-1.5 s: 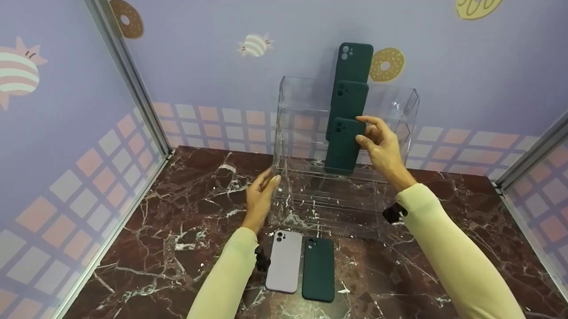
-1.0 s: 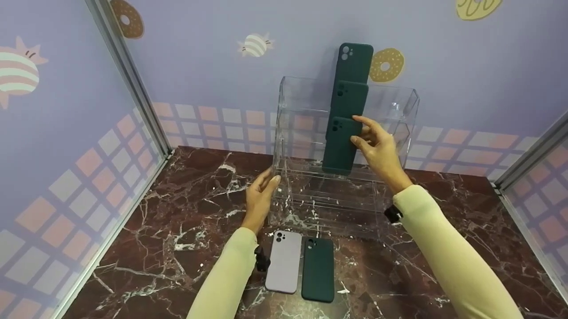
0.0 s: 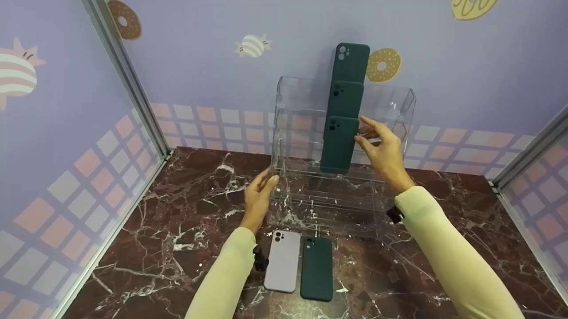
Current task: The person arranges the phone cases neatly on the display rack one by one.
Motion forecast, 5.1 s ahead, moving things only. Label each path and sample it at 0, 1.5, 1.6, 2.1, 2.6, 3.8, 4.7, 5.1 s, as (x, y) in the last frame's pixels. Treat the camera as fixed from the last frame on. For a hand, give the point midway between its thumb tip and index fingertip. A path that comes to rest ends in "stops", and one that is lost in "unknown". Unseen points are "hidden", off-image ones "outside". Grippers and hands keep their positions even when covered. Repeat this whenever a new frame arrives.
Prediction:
dark green phone case: (317, 268) (317, 268) (317, 268) (317, 268) (317, 268) (316, 270) (325, 251) (331, 233)
right hand: (355, 124) (350, 204) (346, 209) (328, 231) (323, 237) (320, 248) (329, 226) (338, 208)

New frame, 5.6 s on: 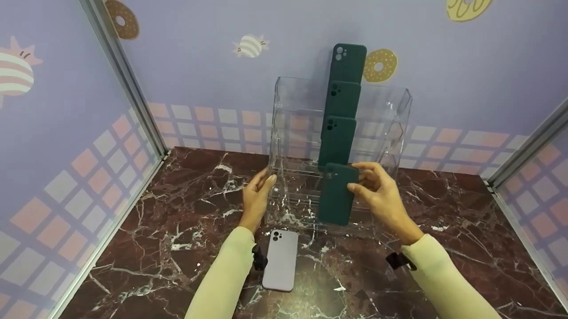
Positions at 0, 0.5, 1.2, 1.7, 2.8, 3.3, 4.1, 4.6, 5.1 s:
dark green phone case: (337, 194) (337, 172) (334, 170) (332, 174) stops
right hand: (347, 173) (347, 152) (342, 151) (340, 156) (344, 156) (346, 165) (314, 204) (296, 226) (288, 233)

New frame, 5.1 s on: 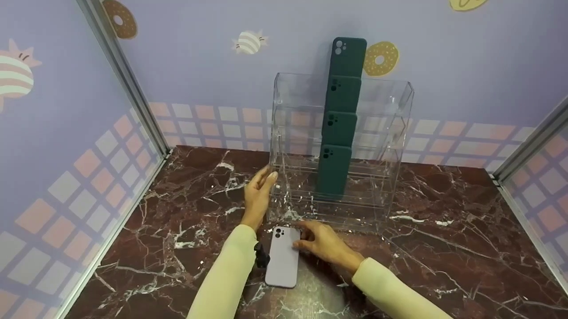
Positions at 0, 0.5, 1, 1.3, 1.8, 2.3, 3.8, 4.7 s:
pale lilac phone case: (283, 256) (284, 257) (286, 265) (290, 268) (308, 247) (330, 205) (326, 202) (326, 201)
right hand: (290, 230) (290, 234) (293, 243) (296, 244) (311, 220) (338, 182) (334, 181) (340, 181)

